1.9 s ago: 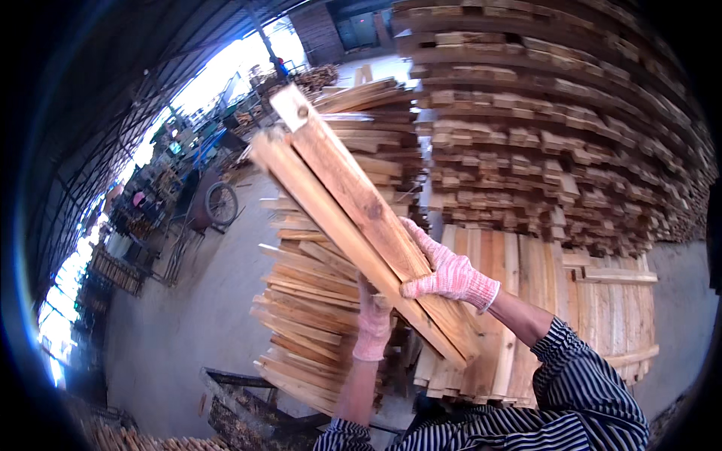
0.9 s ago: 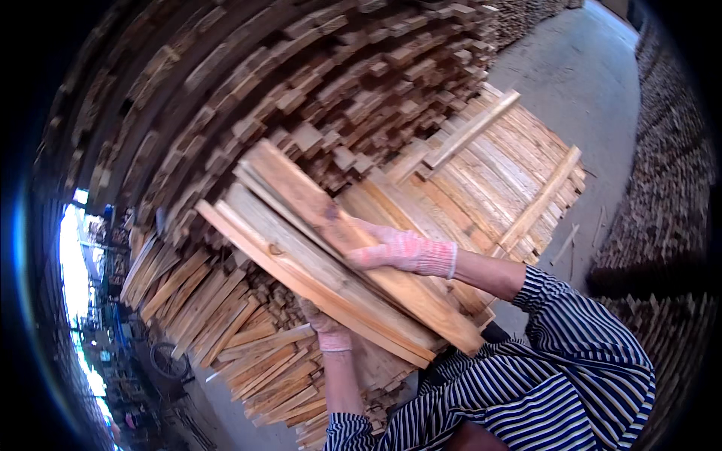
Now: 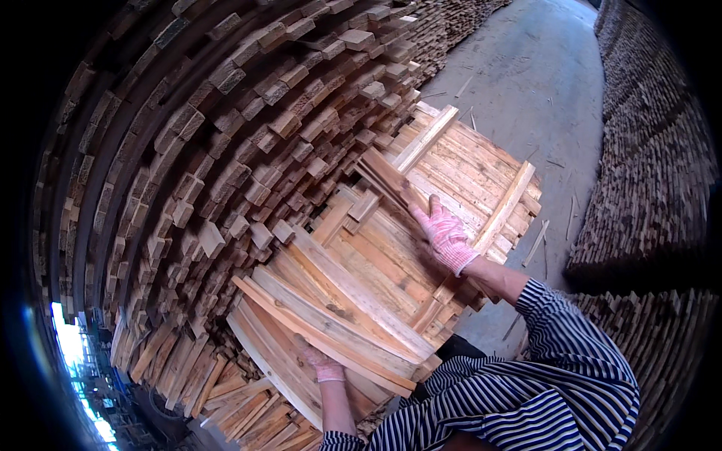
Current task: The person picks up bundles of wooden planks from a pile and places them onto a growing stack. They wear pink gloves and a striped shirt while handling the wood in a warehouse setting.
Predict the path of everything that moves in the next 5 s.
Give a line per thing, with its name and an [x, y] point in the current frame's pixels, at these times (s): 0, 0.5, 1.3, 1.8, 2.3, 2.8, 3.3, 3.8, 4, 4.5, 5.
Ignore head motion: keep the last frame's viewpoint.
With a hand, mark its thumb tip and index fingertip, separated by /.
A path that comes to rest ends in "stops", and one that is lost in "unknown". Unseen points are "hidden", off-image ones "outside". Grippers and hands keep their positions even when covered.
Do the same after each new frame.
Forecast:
bundle of wooden planks: [333, 327] [324, 329] [327, 336] [340, 331] [355, 319] [339, 290] [362, 312] [364, 310] [363, 317] [367, 313] [369, 286]
left hand: [293, 337]/[310, 317] [291, 338]/[309, 318] [288, 343]/[308, 316] [323, 317]/[319, 310] [326, 308]/[341, 297] [340, 290]/[358, 279] [336, 296]/[349, 289] [323, 300]/[347, 284] [320, 308]/[343, 293] [321, 300]/[339, 287] [345, 263]/[359, 256]
right hand: [423, 237]/[415, 199] [364, 282]/[354, 254] [358, 277]/[361, 244] [349, 346]/[350, 302] [399, 278]/[393, 259] [373, 341]/[372, 292] [406, 278]/[408, 253] [426, 261]/[427, 248] [419, 278]/[422, 260] [386, 300]/[381, 270] [382, 290]/[372, 264]

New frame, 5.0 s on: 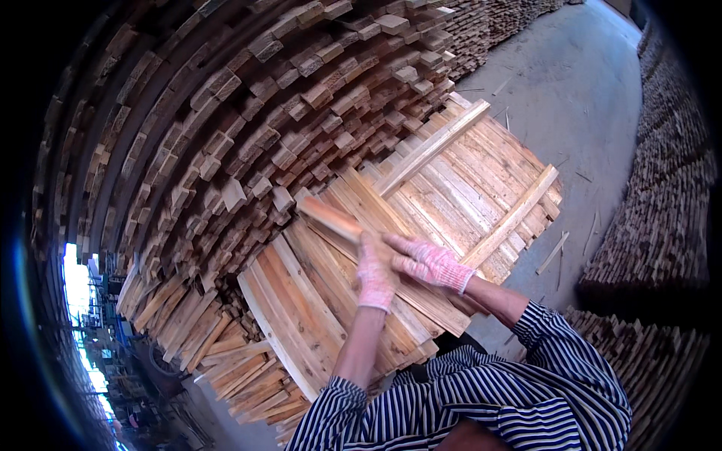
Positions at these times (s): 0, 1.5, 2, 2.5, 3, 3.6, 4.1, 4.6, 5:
wooden plank: hidden [341, 421] [162, 421] [168, 349] stops
bundle of wooden planks: hidden hidden hidden [257, 394] [262, 392] [263, 403] [259, 401] [275, 415] [274, 417]
left hand: [362, 234]/[377, 230] [331, 419]/[342, 414] outside/[221, 442] [267, 379]/[288, 384] [281, 380]/[290, 381] [280, 397]/[285, 385] [269, 403]/[275, 389] [276, 421]/[286, 406] [273, 430]/[286, 414]
right hand: [393, 264]/[387, 238] [315, 433]/[337, 423] [164, 400]/[160, 381] [270, 351]/[246, 335] [276, 379]/[263, 365] [284, 394]/[274, 371] [268, 400]/[274, 378] [267, 405]/[283, 405] [269, 425]/[269, 403]

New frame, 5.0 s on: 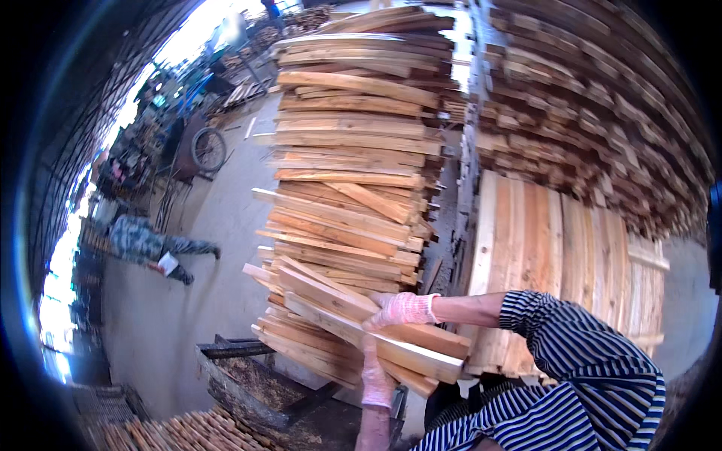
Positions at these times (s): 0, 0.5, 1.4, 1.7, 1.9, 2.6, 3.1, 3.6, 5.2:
bundle of wooden planks: [367, 321] [460, 136] [586, 291] [575, 307] [571, 307] [583, 305] [596, 308] [582, 304] [629, 284]
reddish wooden plank: hidden hidden [625, 309] [624, 313] [630, 307] [642, 297] [642, 297] hidden hidden
left hand: [364, 340]/[379, 330] [521, 296]/[504, 259] [594, 280]/[587, 274] [592, 286]/[579, 286] [588, 284]/[575, 283] [598, 280]/[583, 283] [595, 277]/[583, 286] [599, 283]/[584, 281] [631, 271]/[621, 278]
right hand: [364, 329]/[370, 300] [542, 251]/[537, 196] [620, 292]/[622, 284] [604, 311]/[616, 299] [618, 300]/[627, 287] [612, 304]/[621, 286] [602, 313]/[616, 282] [632, 298]/[638, 281] [635, 299]/[635, 282]

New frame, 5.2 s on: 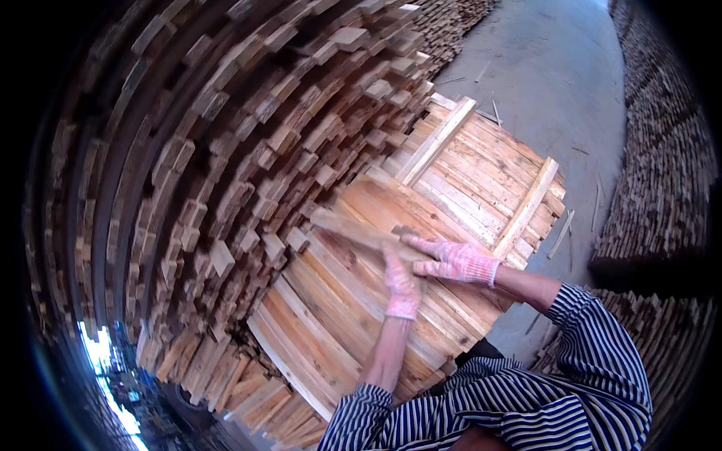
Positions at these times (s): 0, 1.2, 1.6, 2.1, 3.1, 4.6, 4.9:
bundle of wooden planks: hidden hidden [311, 436] outside [338, 432] outside [329, 448]
left hand: [387, 241]/[404, 234] [340, 424]/[344, 427] [326, 417]/[335, 420] outside/[336, 447] [368, 418]/[365, 418] [373, 435]/[367, 426] [351, 439]/[347, 425]
right hand: [419, 261]/[414, 227] [328, 296]/[311, 281] [312, 422]/[296, 420] [313, 419]/[298, 420] [356, 428]/[343, 415] [359, 446]/[351, 432] [322, 441]/[330, 432]

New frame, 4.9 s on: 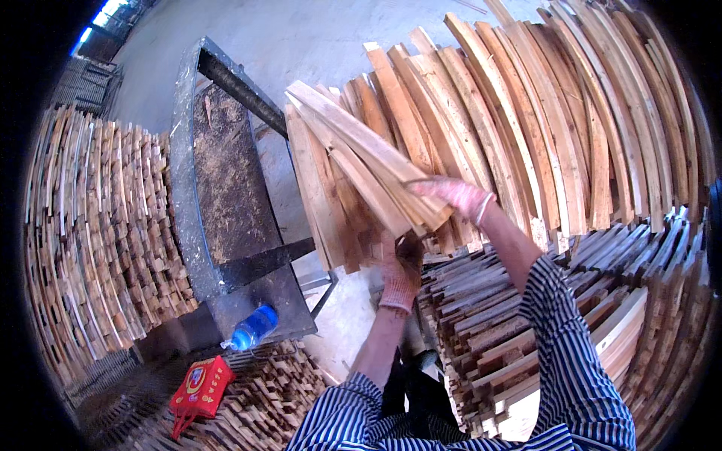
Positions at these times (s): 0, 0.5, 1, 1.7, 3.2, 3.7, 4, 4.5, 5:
bundle of wooden planks: [363, 163] [367, 170] [417, 262] hidden [540, 440] outside [542, 450] outside outside
left hand: [377, 229]/[402, 220] [372, 199]/[385, 197] [392, 267]/[405, 256] [625, 414]/[654, 362] [574, 432]/[568, 420] [572, 449]/[570, 434] [571, 444]/[565, 431] [570, 443]/[564, 432] outside
right hand: [410, 187]/[406, 190] [415, 224]/[407, 225] [430, 308]/[429, 275] unknown

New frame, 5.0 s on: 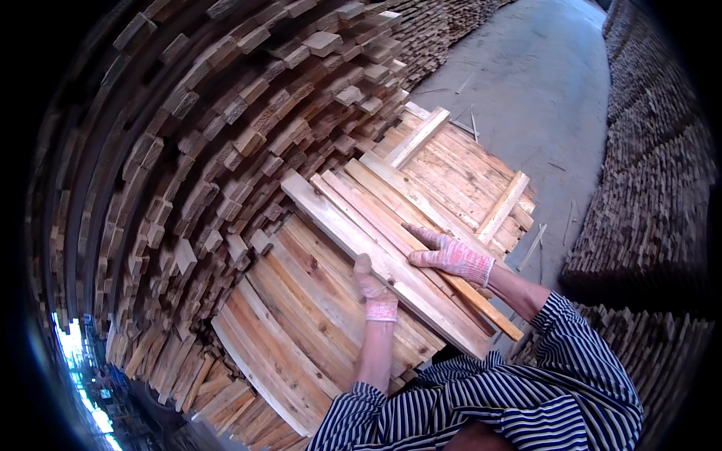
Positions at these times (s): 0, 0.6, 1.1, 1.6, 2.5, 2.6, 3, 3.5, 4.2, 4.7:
bundle of wooden planks: [389, 262] [400, 256] [405, 250] [431, 243] [433, 192] [459, 173] [487, 180] hidden hidden hidden
bundle of wooden planks: hidden hidden hidden hidden hidden hidden hidden [220, 412] [230, 411] [235, 425]
left hand: [363, 253]/[375, 234] [372, 238]/[390, 226] [377, 233]/[390, 214] [398, 226]/[418, 218] [423, 210]/[415, 195] [464, 237]/[428, 199] [469, 247]/[436, 202] [253, 402]/[256, 399] [243, 390]/[256, 387] [248, 421]/[252, 411]
right hand: [411, 257]/[408, 224] [438, 200]/[428, 186] [417, 251]/[412, 217] [422, 253]/[415, 210] [436, 198]/[429, 174] [464, 167]/[461, 151] [462, 164]/[456, 153] [317, 271]/[297, 250] [245, 378]/[256, 359] [247, 427]/[252, 409]

